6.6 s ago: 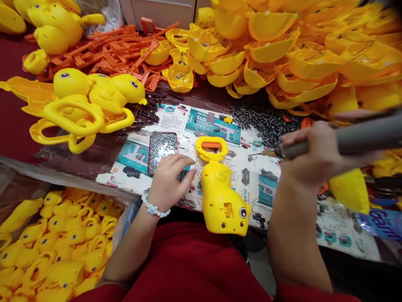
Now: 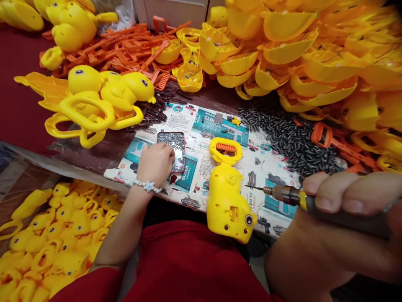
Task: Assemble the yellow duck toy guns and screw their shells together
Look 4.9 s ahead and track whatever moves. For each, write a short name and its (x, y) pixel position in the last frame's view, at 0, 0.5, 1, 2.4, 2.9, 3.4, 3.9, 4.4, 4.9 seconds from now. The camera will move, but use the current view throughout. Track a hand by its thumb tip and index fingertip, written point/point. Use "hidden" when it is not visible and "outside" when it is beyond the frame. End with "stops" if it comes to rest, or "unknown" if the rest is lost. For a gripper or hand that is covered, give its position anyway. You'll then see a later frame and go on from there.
gray electric screwdriver: (345, 211) hidden hidden (330, 60) (332, 84) (337, 124) hidden (327, 163) (314, 134)
assembled yellow duck toy gun: (227, 195) (227, 195) (230, 191) (227, 185) (227, 193) stops
left hand: (171, 156)/(172, 159) (218, 189)/(217, 189) (239, 204)/(233, 188) (259, 243)/(250, 235) (181, 164)/(183, 158) (178, 155)/(179, 159) (212, 185)/(207, 187) (216, 191)/(213, 191) (245, 245)/(239, 208)

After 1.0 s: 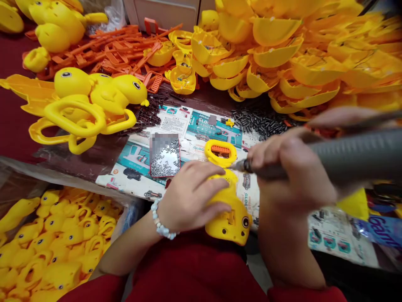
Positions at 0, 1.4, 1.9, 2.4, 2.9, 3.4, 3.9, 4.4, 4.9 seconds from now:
gray electric screwdriver: hidden (314, 66) (317, 90) (323, 130) hidden (315, 170) (302, 140) (266, 82) (286, 113)
assembled yellow duck toy gun: (225, 195) (222, 187) (223, 195) (223, 195) (223, 195) (223, 195) (222, 194) (222, 187) (221, 188)
left hand: (235, 208)/(228, 192) (255, 246)/(246, 237) (176, 167)/(178, 161) (172, 159)/(173, 163) (208, 189)/(202, 191) (212, 195)/(208, 195) (242, 249)/(234, 212) (258, 245)/(248, 228) (258, 248)/(249, 234)

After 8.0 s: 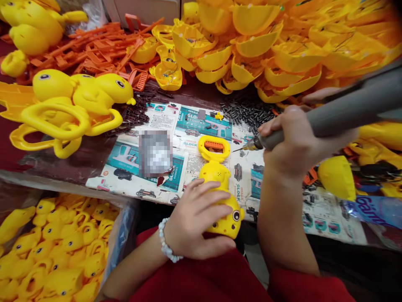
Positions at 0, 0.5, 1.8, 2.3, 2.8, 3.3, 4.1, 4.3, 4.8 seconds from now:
gray electric screwdriver: hidden (328, 86) hidden hidden hidden outside stops
assembled yellow duck toy gun: (217, 186) (218, 182) (146, 188) (73, 144) (2, 101) outside stops
open yellow duck half shell: (14, 101) hidden hidden (1, 107) (43, 167) (202, 180) (203, 194) stops
small dark brown plastic piece: hidden hidden hidden hidden hidden hidden (182, 143) (196, 159) (189, 163)
left hand: (234, 239)/(234, 210) (232, 233)/(246, 219) (128, 254)/(121, 182) outside outside (223, 229)/(220, 195) (225, 231)/(221, 196) (225, 233)/(220, 198) (226, 233)/(219, 200)

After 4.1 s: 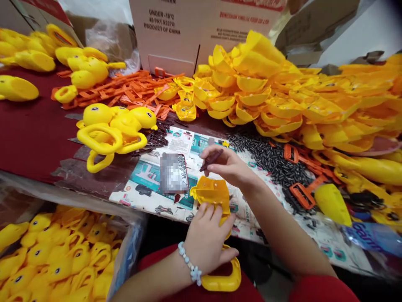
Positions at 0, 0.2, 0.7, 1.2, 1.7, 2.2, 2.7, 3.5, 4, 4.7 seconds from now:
small dark brown plastic piece: (205, 165) (215, 179) (206, 182) stops
small dark brown plastic piece: hidden hidden hidden hidden hidden hidden (201, 142) (218, 183) stops
left hand: (239, 252)/(234, 216) (239, 254)/(233, 218) (240, 254)/(232, 219) (240, 253)/(233, 217) (242, 255)/(233, 217) (241, 256)/(234, 216) (238, 252)/(232, 215) (240, 253)/(232, 216) (169, 154)/(171, 152) (152, 100)/(138, 85)
right hand: (204, 166)/(200, 157) (209, 182)/(212, 180) (209, 180)/(207, 181) (209, 181)/(207, 186) (203, 184)/(206, 191) (183, 138)/(181, 134) (202, 144)/(199, 144) (223, 181)/(220, 184) (237, 182)/(233, 174) (240, 185)/(233, 181)

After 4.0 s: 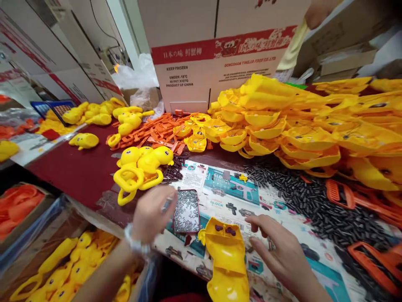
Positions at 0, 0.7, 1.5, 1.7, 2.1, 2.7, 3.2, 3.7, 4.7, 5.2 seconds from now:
open yellow duck half shell: (226, 260) (226, 260) (226, 260) (226, 260) (226, 260) (226, 260) (226, 260) (230, 279) (234, 282) (235, 283)
orange trigger lever: hidden hidden (112, 162) (144, 173) (184, 203) (235, 258) outside outside outside outside
orange trigger lever: hidden hidden (133, 150) (141, 135) (198, 163) (228, 200) (189, 171) (147, 153) stops
left hand: (177, 196)/(181, 193) (167, 147)/(158, 137) (111, 163)/(100, 162) (150, 191)/(144, 176) (184, 225)/(192, 209) outside (172, 198)/(176, 188) (222, 251)/(221, 216) (218, 234)/(226, 221) (232, 240)/(234, 226)
right hand: (249, 235)/(245, 223) (253, 239)/(245, 232) (261, 265)/(252, 265) (264, 273)/(256, 272) (268, 298)/(257, 291) (234, 281)/(230, 239) outside/(216, 292) outside/(256, 278) outside/(240, 271) outside/(237, 272)

